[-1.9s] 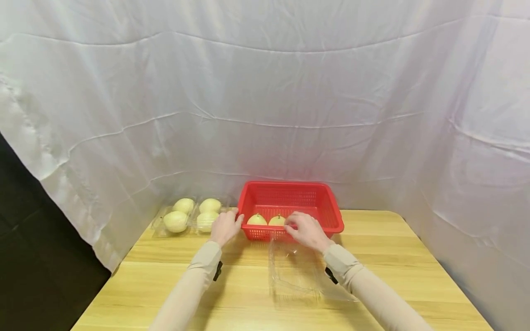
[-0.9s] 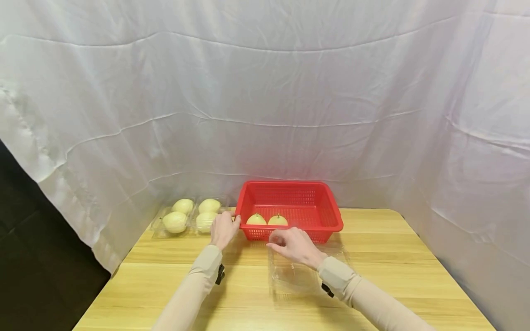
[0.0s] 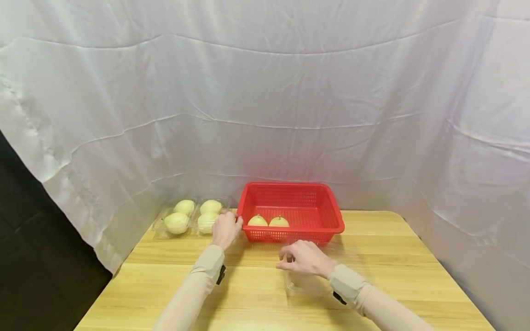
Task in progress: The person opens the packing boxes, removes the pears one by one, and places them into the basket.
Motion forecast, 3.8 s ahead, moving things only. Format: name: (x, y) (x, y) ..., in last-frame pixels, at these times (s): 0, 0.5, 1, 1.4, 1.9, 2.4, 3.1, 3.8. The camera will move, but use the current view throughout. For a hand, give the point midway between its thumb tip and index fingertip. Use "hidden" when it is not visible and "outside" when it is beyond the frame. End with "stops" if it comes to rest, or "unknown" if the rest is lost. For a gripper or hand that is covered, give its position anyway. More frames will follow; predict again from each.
clear plastic clamshell box: (325, 270) (350, 268) (374, 267) (386, 260) (388, 249) (390, 246) (383, 234) (381, 229)
right hand: (280, 264) (303, 268) (327, 269) (343, 264) (346, 248) (366, 252) (368, 244) (363, 230)

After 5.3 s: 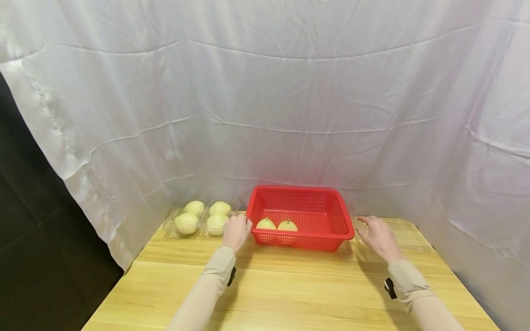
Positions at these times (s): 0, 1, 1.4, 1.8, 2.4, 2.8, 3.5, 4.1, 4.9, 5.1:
clear plastic clamshell box: (220, 220) (220, 220) (220, 220) (222, 222) (224, 225) (224, 233) (224, 245) (225, 252) (234, 265) (245, 266)
yellow pear: (218, 225) (218, 225) (219, 225) (219, 227) (221, 231) (221, 241) (222, 255) (225, 260) (233, 275) (244, 277)
yellow pear: (220, 210) (220, 210) (220, 210) (225, 214) (225, 215) (224, 223) (222, 235) (224, 240) (235, 252) (245, 253)
left hand: (249, 224) (231, 224) (231, 227) (232, 231) (225, 220) (224, 225) (218, 237) (215, 236) (224, 250) (235, 251)
right hand: (357, 223) (339, 237) (339, 237) (339, 237) (339, 238) (339, 237) (339, 237) (339, 236) (333, 238) (329, 240)

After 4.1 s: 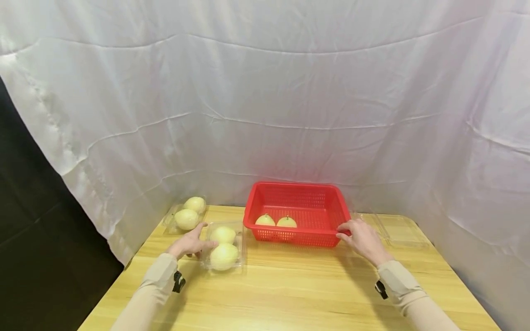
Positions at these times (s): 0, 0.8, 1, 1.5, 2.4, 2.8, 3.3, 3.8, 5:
clear plastic clamshell box: (224, 248) (233, 261) (244, 263) (270, 265) (285, 265) (287, 265) stops
yellow pear: (224, 257) (232, 271) (242, 273) (269, 275) (286, 275) (286, 275) (286, 276) (287, 274) (287, 278)
yellow pear: (223, 236) (234, 248) (244, 250) (269, 252) (283, 252) stops
left hand: (214, 233) (223, 246) (234, 248) (262, 250) (273, 251) (274, 251) (270, 268) (272, 280) (269, 280)
right hand: (338, 233) (332, 235) (328, 237) (308, 256) (286, 274) (284, 274) (275, 277) (274, 274) (274, 272)

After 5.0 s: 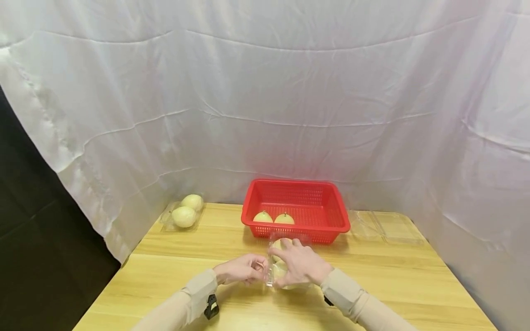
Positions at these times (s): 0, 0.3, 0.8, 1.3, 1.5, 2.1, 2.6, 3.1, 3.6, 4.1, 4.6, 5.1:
clear plastic clamshell box: (288, 261) (287, 262) (287, 263) (286, 263) (286, 264) (285, 263) (286, 264) (288, 265) (302, 267) (305, 266) (312, 266) (312, 265)
left hand: (267, 277) (268, 263) (270, 242) (271, 241) (272, 240) (271, 243) (267, 255) (267, 261) (267, 257) (267, 256) (269, 253) (271, 251)
right hand: (272, 268) (271, 269) (269, 267) (272, 270) (273, 270) (272, 268) (276, 269) (292, 262) (336, 248) (349, 248) (354, 251) (354, 259)

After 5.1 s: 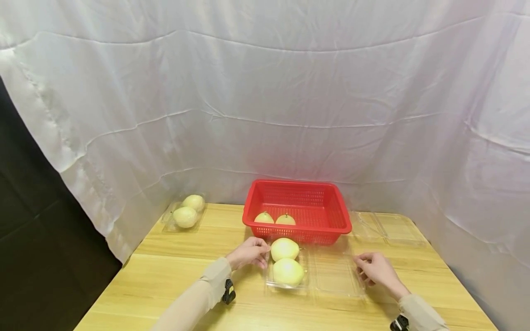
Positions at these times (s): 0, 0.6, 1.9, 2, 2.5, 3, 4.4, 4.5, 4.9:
yellow pear: (288, 272) (288, 272) (290, 273) (290, 272) (286, 251) (276, 244) (261, 214) (262, 211) (257, 197)
left hand: (272, 252) (272, 247) (300, 271) (300, 272) (293, 252) (285, 239) (268, 210) (269, 206) (266, 195)
right hand: (355, 261) (349, 251) (322, 229) stops

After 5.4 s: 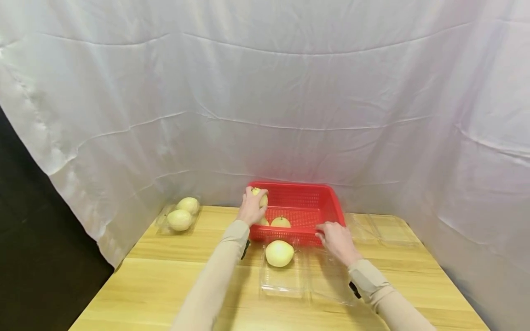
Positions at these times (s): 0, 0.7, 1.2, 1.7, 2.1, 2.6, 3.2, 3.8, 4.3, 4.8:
yellow pear: (258, 199) (259, 201) (260, 202) (262, 209) stops
left hand: (269, 199) (271, 204) (271, 207) (272, 209) (273, 212) (271, 208) (270, 214) (258, 216) (248, 215) (245, 218)
right hand: (318, 232) (317, 231) (317, 232) (317, 231) (318, 233) (318, 232) (318, 232) (319, 231) (316, 234) (304, 241)

